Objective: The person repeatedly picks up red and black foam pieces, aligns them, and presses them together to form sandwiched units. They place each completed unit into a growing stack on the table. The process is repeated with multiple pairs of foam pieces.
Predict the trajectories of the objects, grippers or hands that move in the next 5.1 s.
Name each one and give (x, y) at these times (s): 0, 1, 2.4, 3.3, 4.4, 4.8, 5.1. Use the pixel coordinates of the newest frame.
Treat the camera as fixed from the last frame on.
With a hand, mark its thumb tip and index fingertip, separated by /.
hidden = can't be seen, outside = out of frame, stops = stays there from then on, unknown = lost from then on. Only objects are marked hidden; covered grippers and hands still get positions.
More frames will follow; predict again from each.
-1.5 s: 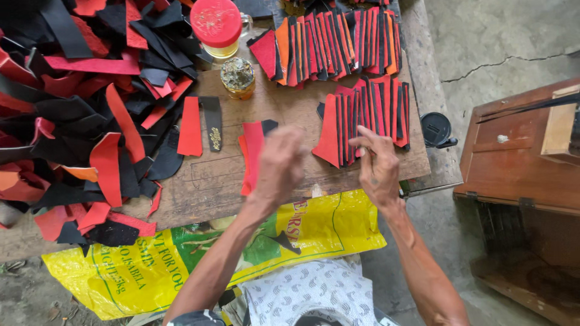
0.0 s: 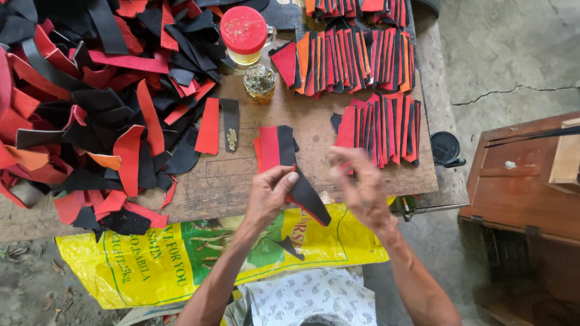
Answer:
red tapered foam piece: (303, 207) (261, 168) (293, 165) (293, 164) (292, 161) stops
black tapered foam piece: (307, 197) (368, 138) (313, 166) stops
left hand: (294, 176)/(300, 173) (251, 154)/(252, 146) (292, 192)/(293, 149) (292, 194)/(292, 151) (296, 203)/(290, 145) stops
right hand: (336, 172)/(335, 154) (377, 164)/(396, 147) (323, 178)/(317, 163) (306, 197)/(309, 161) (308, 194)/(310, 156) stops

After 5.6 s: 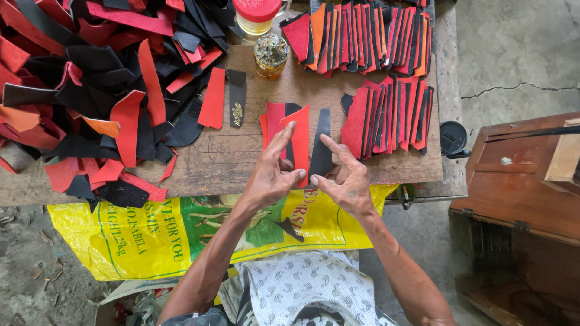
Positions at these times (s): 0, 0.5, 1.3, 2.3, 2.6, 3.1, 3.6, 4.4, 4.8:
red tapered foam piece: (300, 141) (300, 144) (301, 145) (302, 154) (303, 155) (302, 159) stops
black tapered foam piece: (321, 148) (321, 149) (321, 151) (320, 155) (320, 157) (320, 162) stops
left hand: (300, 175)/(291, 120) (300, 176)/(289, 122) (302, 170)/(289, 123) (304, 170)/(302, 142) (305, 174)/(303, 145) (304, 173)/(302, 148) (304, 173)/(303, 149) (284, 152)/(282, 129) (257, 138)/(288, 129)
right hand: (312, 180)/(323, 137) (310, 179)/(321, 137) (314, 174)/(322, 139) (317, 175)/(320, 150) (316, 178)/(319, 153) (316, 178)/(319, 153) (314, 179)/(316, 155) (321, 175)/(321, 149) (321, 175)/(324, 147)

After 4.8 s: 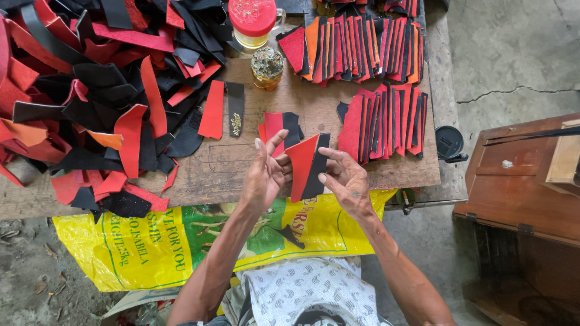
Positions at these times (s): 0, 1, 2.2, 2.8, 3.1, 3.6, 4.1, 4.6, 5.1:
red tapered foam piece: (302, 163) (301, 162) (302, 155) (304, 155) (304, 156) (303, 151) stops
left hand: (255, 142)/(286, 132) (296, 164)/(299, 150) (300, 175)/(300, 139) (302, 180)/(305, 137) (305, 179)/(308, 148) (303, 181)/(306, 144) (302, 188)/(309, 142) stops

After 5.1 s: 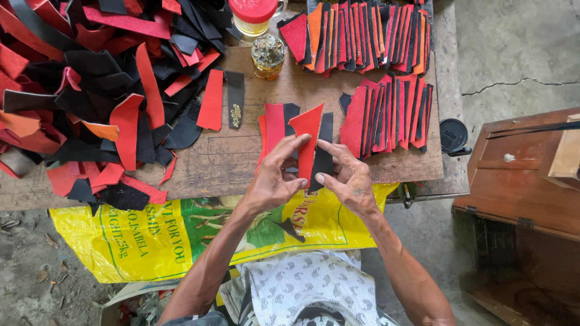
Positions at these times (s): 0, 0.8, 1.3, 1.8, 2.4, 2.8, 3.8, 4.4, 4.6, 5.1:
red tapered foam piece: (307, 144) (306, 143) (306, 143) (301, 143) (304, 143) (307, 150) (304, 149) (302, 155) (302, 157) (302, 161)
black tapered foam piece: (323, 155) (324, 152) (324, 152) (324, 152) (322, 153) (324, 156) (322, 157) (320, 165) (317, 167) (318, 170)
left hand: (302, 184)/(308, 135) (307, 186)/(305, 136) (303, 184)/(303, 135) (302, 176)/(299, 133) (303, 179)/(301, 133) (307, 175)/(306, 140) (309, 172)/(302, 144) stops
right hand: (315, 179)/(319, 141) (316, 180)/(320, 138) (315, 178)/(321, 140) (314, 180)/(321, 139) (312, 185)/(320, 140) (317, 181)/(319, 143) (315, 179)/(319, 147) (318, 177)/(319, 155) (316, 180)/(316, 157) (314, 177)/(315, 159)

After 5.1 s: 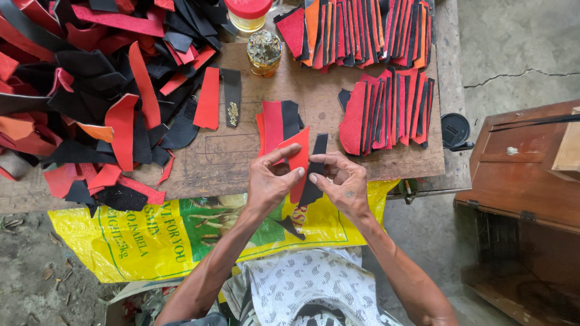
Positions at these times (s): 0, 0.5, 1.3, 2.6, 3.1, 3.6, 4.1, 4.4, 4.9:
red tapered foam piece: (299, 160) (299, 164) (297, 168) (296, 179) (296, 182) (294, 181) (297, 178) (302, 178) (294, 173)
black tapered foam piece: (315, 169) (312, 174) (310, 178) (310, 187) (310, 189) (306, 189) (311, 186) (318, 186) (309, 182)
left hand: (303, 172)/(298, 147) (302, 175)/(300, 151) (302, 174)/(300, 152) (302, 168)/(299, 154) (304, 165)/(302, 155) (303, 165)/(302, 158) (300, 157)/(295, 145) (304, 165)/(297, 147) (299, 156)/(291, 144)
right hand: (311, 177)/(312, 159) (311, 179)/(310, 159) (311, 178)/(310, 159) (314, 174)/(316, 160) (317, 165)/(317, 157) (315, 167)/(317, 161) (313, 168)/(308, 163) (317, 166)/(311, 166) (308, 170)/(301, 166)

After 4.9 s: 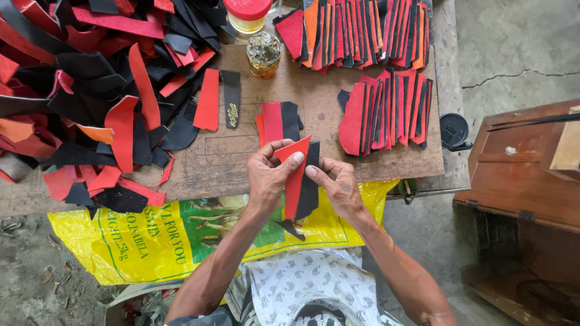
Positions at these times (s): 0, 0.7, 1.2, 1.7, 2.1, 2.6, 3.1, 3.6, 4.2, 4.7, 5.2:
red tapered foam piece: (294, 173) (299, 157) (299, 154) (299, 157) (301, 156) (301, 152) (296, 154) (298, 160) (295, 158) (283, 133) (282, 138)
black tapered foam piece: (309, 182) (315, 169) (316, 165) (316, 167) (317, 166) (319, 161) (314, 164) (316, 167) (314, 164) (298, 143) (299, 142)
left hand: (299, 156)/(291, 145) (299, 159)/(298, 152) (300, 167)/(297, 157) (303, 170)/(300, 156) (304, 167)/(298, 155) (305, 163)/(298, 154) (304, 159)/(299, 148) (304, 173)/(301, 152) (305, 167)/(299, 151) (289, 141)/(258, 96) (353, 162)/(358, 138)
right hand: (309, 170)/(301, 166) (312, 168)/(303, 161) (313, 169)/(308, 156) (312, 173)/(309, 152) (314, 171)/(312, 148) (313, 171)/(317, 146) (309, 173)/(318, 144) (313, 172)/(318, 147) (310, 175)/(320, 147) (329, 169)/(340, 145) (393, 146)/(390, 123)

